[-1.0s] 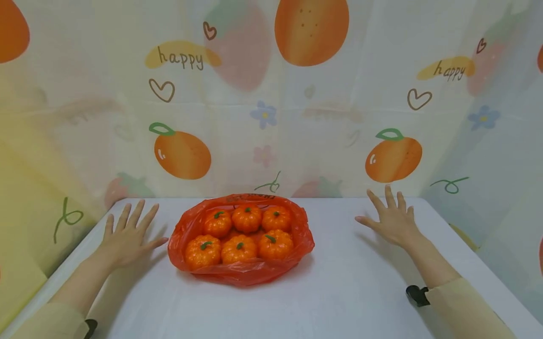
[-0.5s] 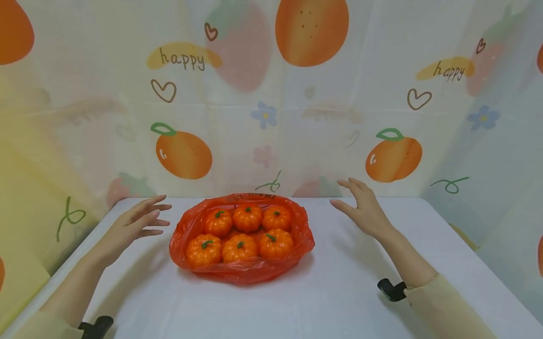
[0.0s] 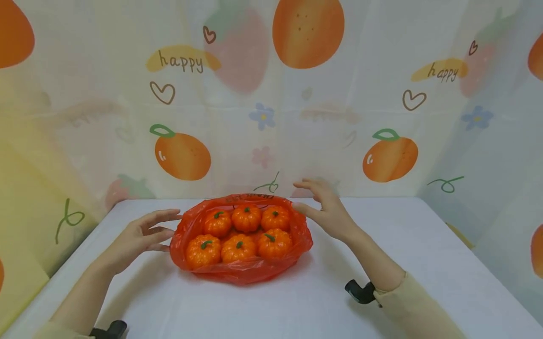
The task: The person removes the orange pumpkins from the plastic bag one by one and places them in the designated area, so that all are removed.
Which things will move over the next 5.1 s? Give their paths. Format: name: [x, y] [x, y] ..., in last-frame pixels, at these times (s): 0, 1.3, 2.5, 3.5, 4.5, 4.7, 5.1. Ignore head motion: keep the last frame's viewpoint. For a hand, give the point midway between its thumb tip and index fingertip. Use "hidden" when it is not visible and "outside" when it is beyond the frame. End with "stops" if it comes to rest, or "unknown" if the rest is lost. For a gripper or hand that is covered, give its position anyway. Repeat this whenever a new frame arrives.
small orange pumpkin: [204, 251] [204, 251] [201, 252] [204, 236] [273, 194] [288, 189] [305, 187]
left hand: [171, 221] [176, 231] stops
right hand: [288, 195] [204, 233] [194, 248] [198, 233] [267, 192] [281, 188] [298, 186]

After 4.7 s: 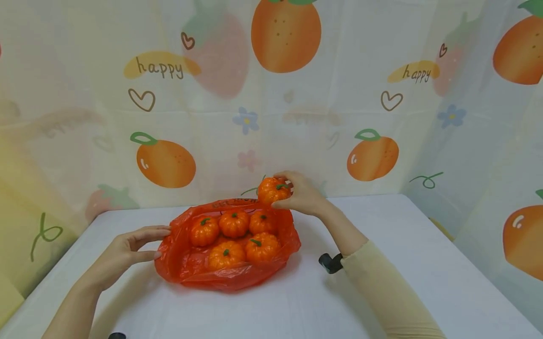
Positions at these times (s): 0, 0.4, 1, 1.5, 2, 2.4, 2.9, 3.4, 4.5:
small orange pumpkin: [274, 191] [291, 189] [312, 195] [322, 203] [328, 207] stops
right hand: [267, 191] [284, 188] [305, 193] [316, 200] [321, 203] [324, 204] [324, 205] [324, 205] [316, 188]

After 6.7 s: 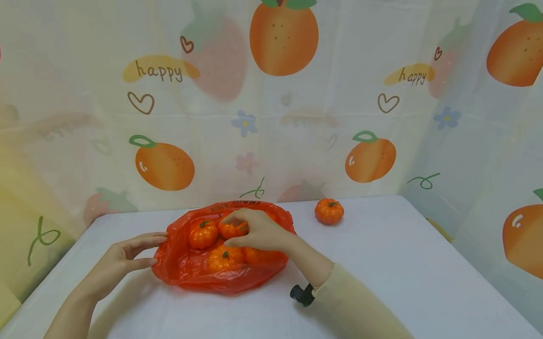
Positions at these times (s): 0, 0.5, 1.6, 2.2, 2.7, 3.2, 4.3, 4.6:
small orange pumpkin: [226, 258] [226, 258] [224, 258] [224, 258] [223, 259] [223, 259] [226, 241] [232, 233]
right hand: [219, 234] [210, 246] [212, 257] [213, 259] [213, 260] [213, 260] [217, 240] [223, 233]

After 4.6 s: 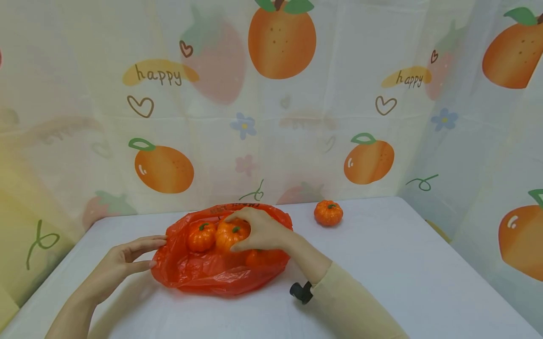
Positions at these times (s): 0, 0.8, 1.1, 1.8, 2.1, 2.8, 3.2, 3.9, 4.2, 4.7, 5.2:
small orange pumpkin: [232, 235] [248, 217] [260, 204] [283, 192] [294, 190] [319, 190] [329, 189] [346, 192] [351, 196] [356, 202] [356, 206]
right hand: [222, 236] [238, 216] [251, 203] [273, 190] [284, 187] [310, 186] [321, 185] [339, 186] [344, 190] [349, 196] [349, 198]

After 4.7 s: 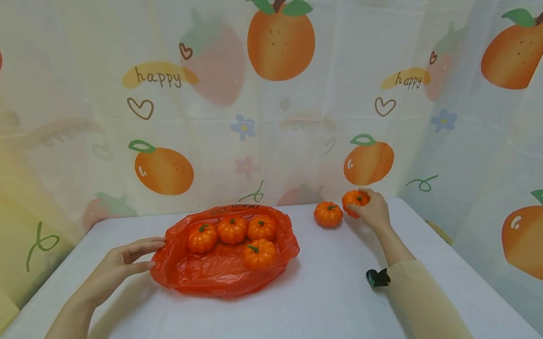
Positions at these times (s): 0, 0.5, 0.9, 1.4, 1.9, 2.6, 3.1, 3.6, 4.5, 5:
right hand: [349, 196] [349, 199] [350, 203] [348, 205] [348, 206] [349, 198] [345, 188] [327, 184] [290, 194] [265, 215]

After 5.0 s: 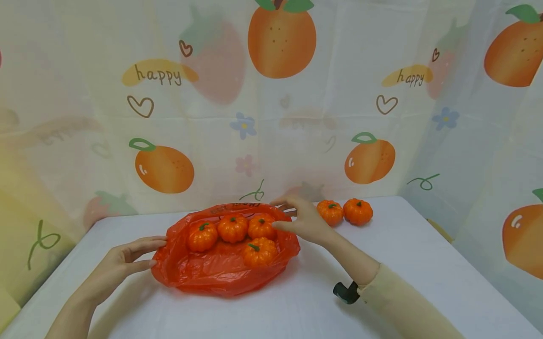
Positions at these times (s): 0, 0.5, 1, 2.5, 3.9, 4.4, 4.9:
small orange pumpkin: [260, 252] [260, 252] [260, 252] [258, 253] [263, 225] [271, 209] [288, 195]
right hand: [266, 214] [256, 231] [253, 243] [252, 251] [257, 222] [267, 208] [284, 194]

